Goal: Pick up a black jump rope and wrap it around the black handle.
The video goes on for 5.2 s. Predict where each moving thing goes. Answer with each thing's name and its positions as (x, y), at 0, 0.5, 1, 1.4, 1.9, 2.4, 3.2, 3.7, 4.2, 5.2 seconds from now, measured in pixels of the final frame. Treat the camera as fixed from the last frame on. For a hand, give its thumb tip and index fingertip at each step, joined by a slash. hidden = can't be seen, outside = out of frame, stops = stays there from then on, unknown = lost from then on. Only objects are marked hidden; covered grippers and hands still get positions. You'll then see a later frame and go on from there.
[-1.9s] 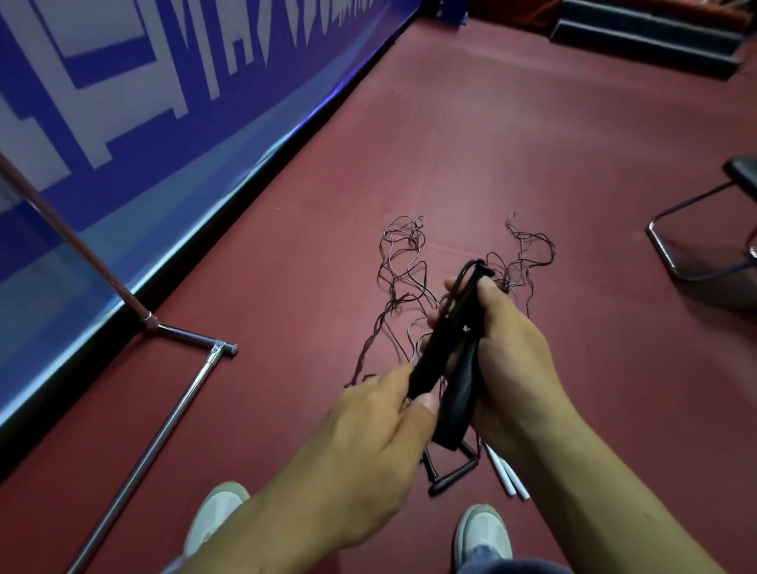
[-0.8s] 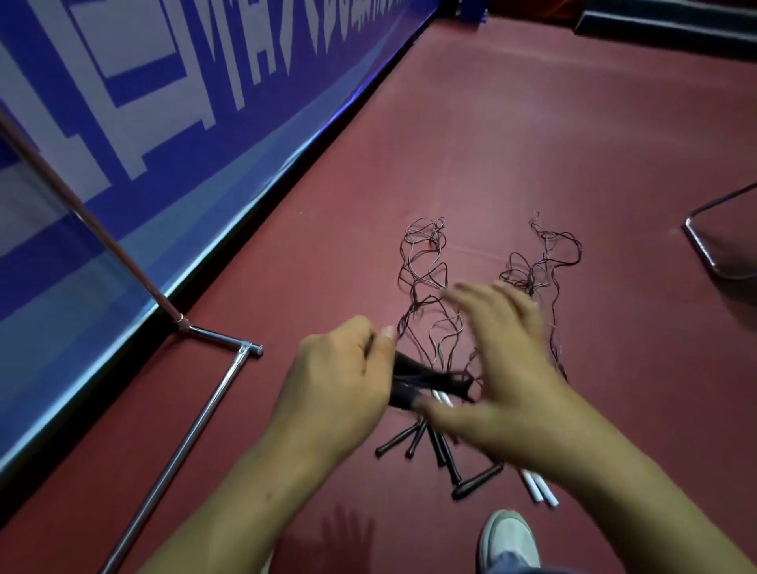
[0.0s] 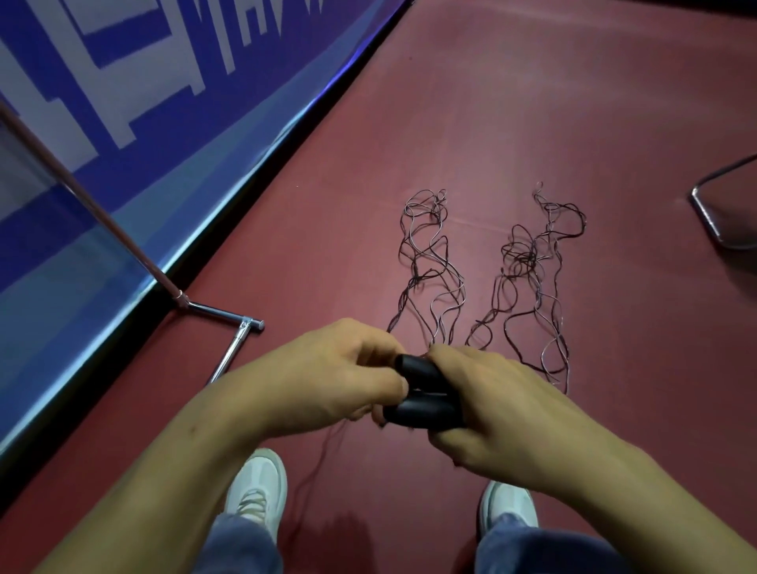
black jump rope with thick handles: (433, 394) (437, 400) (433, 392) (443, 380) (456, 376) (408, 513) (413, 389) (441, 341) (453, 337) (460, 367)
left hand: (399, 387)/(401, 399) (402, 386)/(389, 392) (415, 344)/(380, 382) (431, 337)/(413, 375) (428, 344)/(417, 388) (340, 494)/(357, 502) (397, 360)/(392, 387) (415, 348)/(424, 391) (423, 352)/(423, 358) (403, 324)/(392, 350)
right hand: (426, 421)/(432, 384) (440, 422)/(448, 393) (431, 408)/(442, 393) (422, 407)/(455, 396) (442, 398)/(469, 380) (431, 501)/(425, 475) (434, 405)/(434, 391) (456, 357)/(460, 346) (423, 353)/(445, 364) (473, 306)/(444, 382)

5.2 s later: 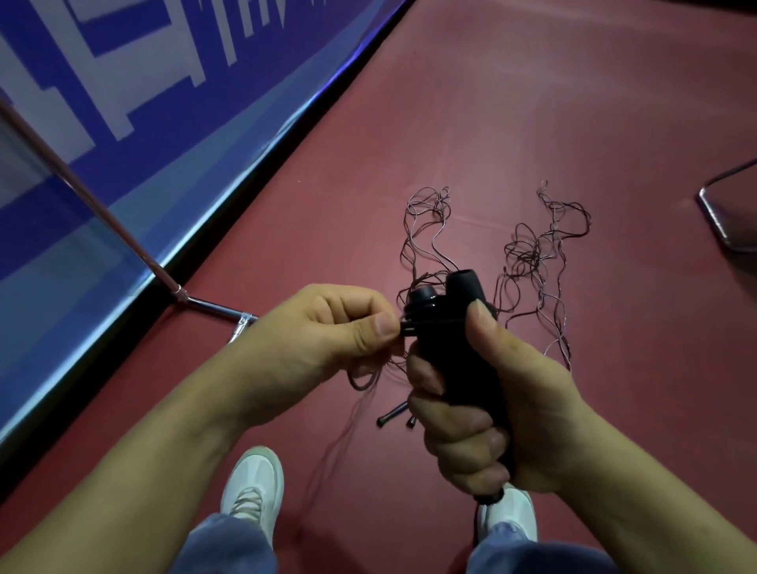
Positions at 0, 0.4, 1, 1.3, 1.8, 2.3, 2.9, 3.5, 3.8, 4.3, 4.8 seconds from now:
black jump rope with thick handles: (461, 373) (405, 488) (407, 384) (436, 354) (458, 330) (423, 475) (420, 418) (453, 346) (456, 339) (448, 339) (443, 340)
left hand: (401, 326)/(389, 352) (363, 452)/(368, 450) (405, 380)/(393, 392) (422, 358)/(415, 388) (443, 351)/(435, 386) (386, 437)/(396, 443) (410, 402)/(404, 406) (462, 367)/(439, 404) (468, 361)/(440, 390) (438, 341)/(427, 372) (432, 336)/(417, 363)
right hand: (476, 309)/(444, 388) (414, 506)/(430, 489) (425, 395)/(422, 384) (452, 373)/(456, 358) (444, 358)/(458, 365) (430, 487)/(446, 475) (430, 423)/(430, 425) (457, 370)/(476, 374) (449, 368)/(476, 372) (430, 364)/(434, 367) (427, 370)/(431, 367)

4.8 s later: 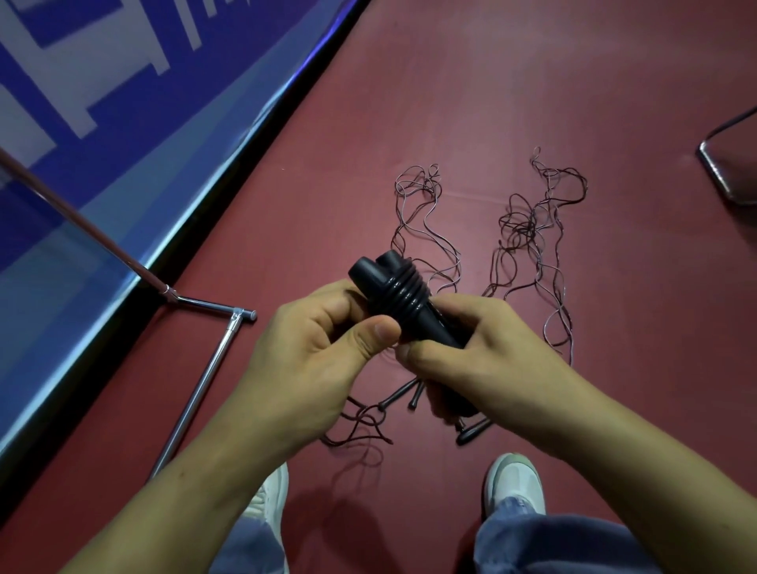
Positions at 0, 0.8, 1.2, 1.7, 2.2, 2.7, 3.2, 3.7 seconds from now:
black jump rope with thick handles: (416, 320) (374, 466) (371, 443) (412, 368) (428, 310) (407, 373) (364, 515) (400, 414)
left hand: (401, 315)/(389, 346) (349, 418)/(358, 427) (362, 395)/(352, 399) (396, 362)/(389, 382) (411, 348)/(420, 381) (367, 403)/(374, 410) (366, 439)/(355, 453) (391, 395)/(371, 407)
right hand: (402, 353)/(406, 349) (396, 487)/(410, 459) (403, 436)/(401, 424) (428, 377)/(435, 371) (444, 337)/(461, 343) (413, 426)/(430, 426) (394, 490)/(396, 481) (420, 410)/(417, 403)

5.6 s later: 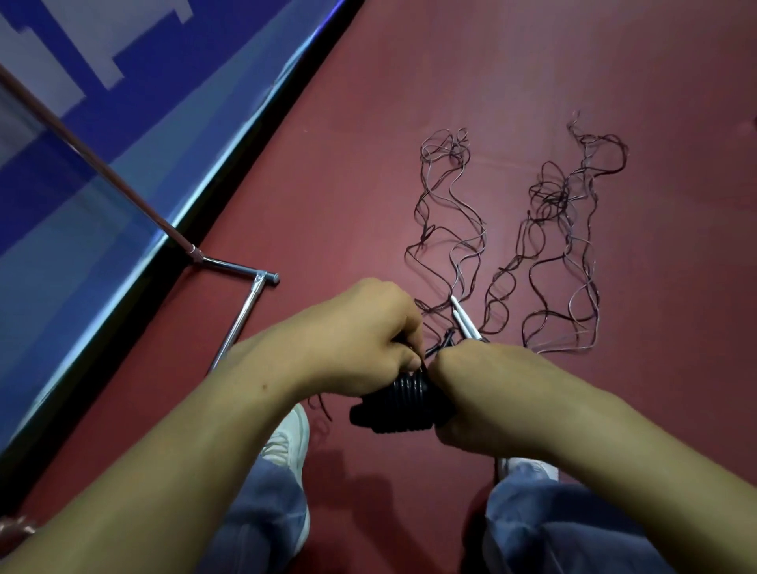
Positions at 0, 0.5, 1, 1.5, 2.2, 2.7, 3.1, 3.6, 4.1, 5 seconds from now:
black jump rope with thick handles: (410, 402) (404, 390) (435, 364) (458, 291) (455, 266) (441, 272) (456, 256) (460, 248) (417, 244) (419, 244)
left hand: (415, 359)/(419, 360) (418, 333)/(416, 343) (435, 330)/(445, 336) (453, 291)/(449, 315) (467, 267)/(424, 143) (443, 270)/(442, 201) (460, 268)/(408, 147) (477, 271)/(438, 178) (448, 234)/(413, 202) (425, 234)/(386, 161)
right hand: (480, 428)/(490, 413) (423, 404)/(431, 371) (433, 387)/(457, 369) (444, 323)/(493, 338) (458, 249)/(464, 308) (455, 248)/(464, 321) (476, 228)/(453, 289) (481, 224)/(455, 281) (443, 263)/(431, 284) (440, 249)/(404, 333)

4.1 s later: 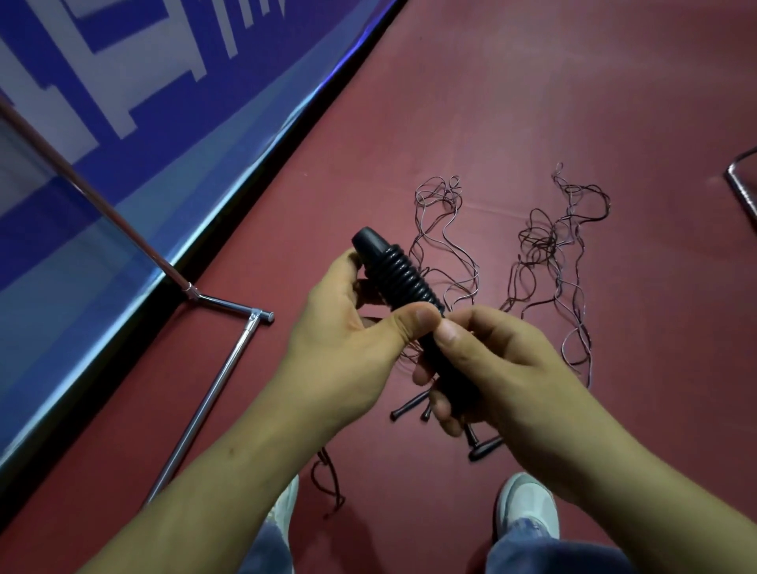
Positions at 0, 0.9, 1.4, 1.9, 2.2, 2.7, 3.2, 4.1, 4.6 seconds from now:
black jump rope with thick handles: (414, 305) (416, 307) (421, 456) (450, 348) (452, 347) (451, 359) (426, 375) (411, 439) (453, 350)
left hand: (444, 299)/(411, 265) (422, 300)/(385, 226) (454, 413)/(461, 410) (425, 351)/(434, 366) (413, 352)/(411, 383) (404, 367)/(391, 393) (403, 387)/(386, 425) (425, 400)/(381, 415) (408, 355)/(410, 378)
right hand: (439, 324)/(428, 343) (436, 311)/(401, 394) (402, 477)/(392, 397) (410, 378)/(417, 362) (422, 361)/(426, 361) (439, 377)/(438, 371) (412, 397)/(436, 386) (378, 474)/(410, 451) (425, 366)/(458, 341)

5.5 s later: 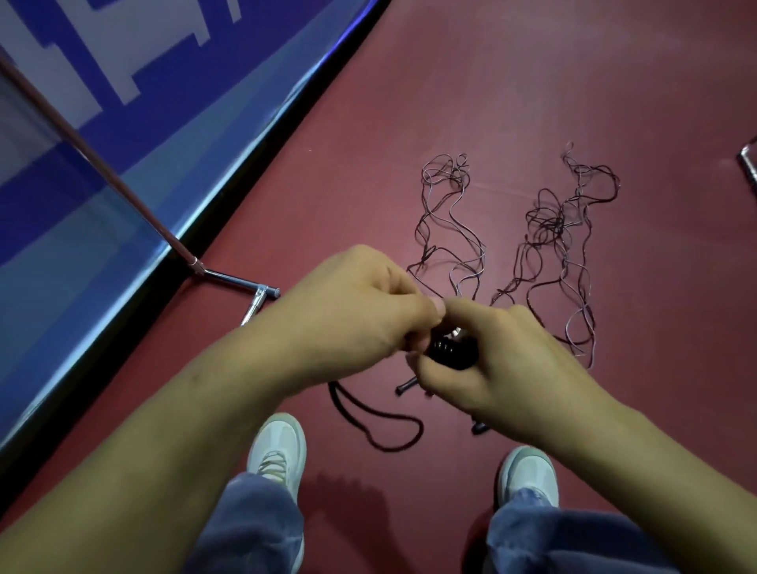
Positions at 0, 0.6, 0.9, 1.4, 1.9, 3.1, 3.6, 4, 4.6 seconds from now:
black jump rope with thick handles: (453, 352) (434, 387) (490, 337) (470, 330) (474, 365) (438, 384) (459, 358) (502, 326) (467, 344)
left hand: (440, 304)/(414, 345) (419, 335)/(388, 345) (447, 292)/(454, 303) (443, 299)/(418, 345) (447, 347)/(415, 360) (417, 355)/(417, 338) (410, 340)/(415, 374) (452, 324)/(446, 322) (431, 316)/(415, 382)
right hand: (420, 363)/(437, 342) (405, 400)/(425, 390) (477, 314)/(460, 318) (440, 319)/(444, 320) (448, 316)/(438, 351) (401, 398)/(452, 387) (423, 377)/(442, 361) (465, 313)/(488, 307) (436, 355)/(462, 344)

